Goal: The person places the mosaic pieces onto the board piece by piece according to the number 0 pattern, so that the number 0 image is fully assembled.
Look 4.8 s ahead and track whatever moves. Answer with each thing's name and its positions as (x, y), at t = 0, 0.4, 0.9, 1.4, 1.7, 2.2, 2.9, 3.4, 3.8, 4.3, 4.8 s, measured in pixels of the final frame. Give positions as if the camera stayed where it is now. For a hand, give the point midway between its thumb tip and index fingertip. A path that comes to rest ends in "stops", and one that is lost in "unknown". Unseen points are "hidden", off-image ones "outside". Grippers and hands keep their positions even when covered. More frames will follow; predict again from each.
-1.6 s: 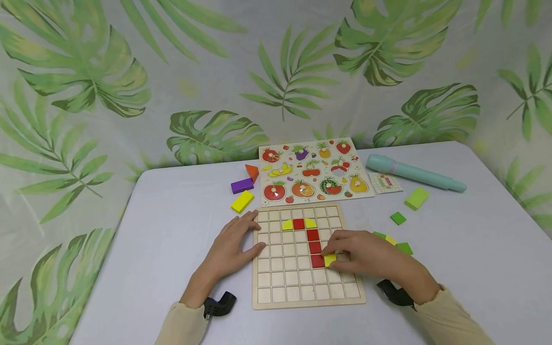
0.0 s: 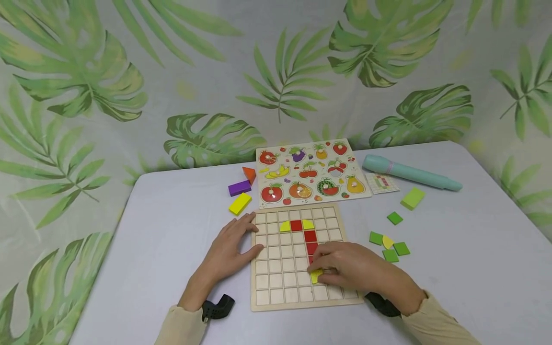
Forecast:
green square tile: (394, 218) (394, 218) (394, 218) (394, 218) (394, 216) (395, 218) (377, 219) (348, 227) (326, 243) (305, 269) (304, 278)
right hand: (317, 275) (332, 255) (360, 230) (382, 218) (390, 216) (395, 220) (377, 219) (350, 229) (328, 245) (307, 270) (306, 280)

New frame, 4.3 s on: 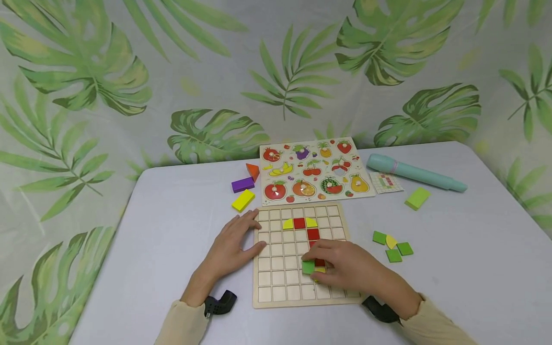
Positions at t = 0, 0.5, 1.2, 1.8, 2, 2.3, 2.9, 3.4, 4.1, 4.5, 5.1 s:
yellow quarter-circle tile: (391, 241) (391, 241) (391, 241) (391, 241) (391, 241) (391, 241) (390, 229) (390, 227) (353, 227) (327, 242) (299, 264)
right hand: (310, 268) (309, 278) (315, 271) (357, 233) (370, 229) (385, 236) (389, 231) (388, 230) (355, 230) (329, 244) (300, 266)

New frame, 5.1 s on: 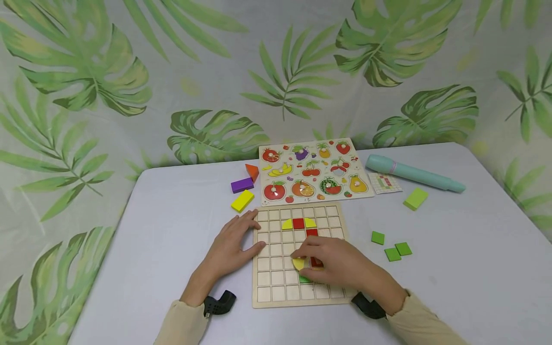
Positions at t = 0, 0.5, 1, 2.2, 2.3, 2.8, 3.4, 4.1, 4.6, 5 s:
yellow quarter-circle tile: (298, 264) (291, 274) stops
green square tile: (378, 238) (378, 238) (378, 238) (378, 238) (378, 238) (378, 237) (356, 236) (303, 249) (290, 260) (291, 262)
right hand: (299, 265) (292, 276) (293, 277) (360, 241) (366, 240) (380, 239) (357, 238) (307, 250) (293, 260) (293, 262)

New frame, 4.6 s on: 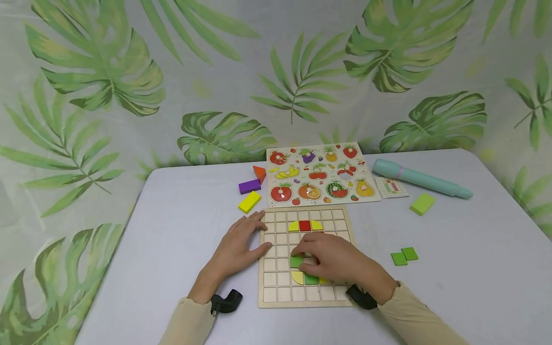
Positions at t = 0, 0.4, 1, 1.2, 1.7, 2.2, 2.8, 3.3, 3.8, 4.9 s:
green square tile: (399, 259) (399, 259) (399, 259) (399, 259) (399, 259) (399, 259) (394, 251) (375, 245) (328, 253) (296, 253)
right hand: (299, 261) (299, 264) (319, 256) (335, 246) (376, 241) (399, 252) (397, 251) (377, 246) (330, 254) (300, 254)

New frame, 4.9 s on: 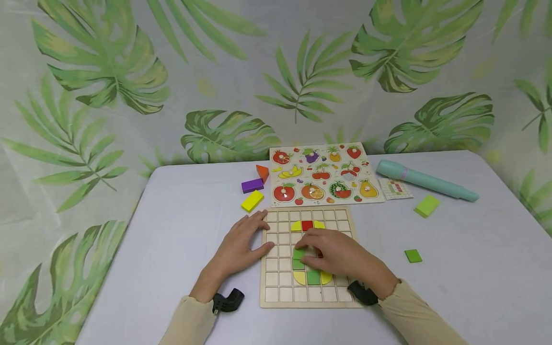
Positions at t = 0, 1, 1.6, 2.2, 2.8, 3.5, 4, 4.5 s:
green square tile: (413, 256) (413, 256) (413, 256) (413, 256) (412, 256) (363, 236) (318, 233) (300, 238)
right hand: (302, 255) (301, 249) (333, 245) (396, 244) (413, 256) (363, 238) (319, 236) (301, 239)

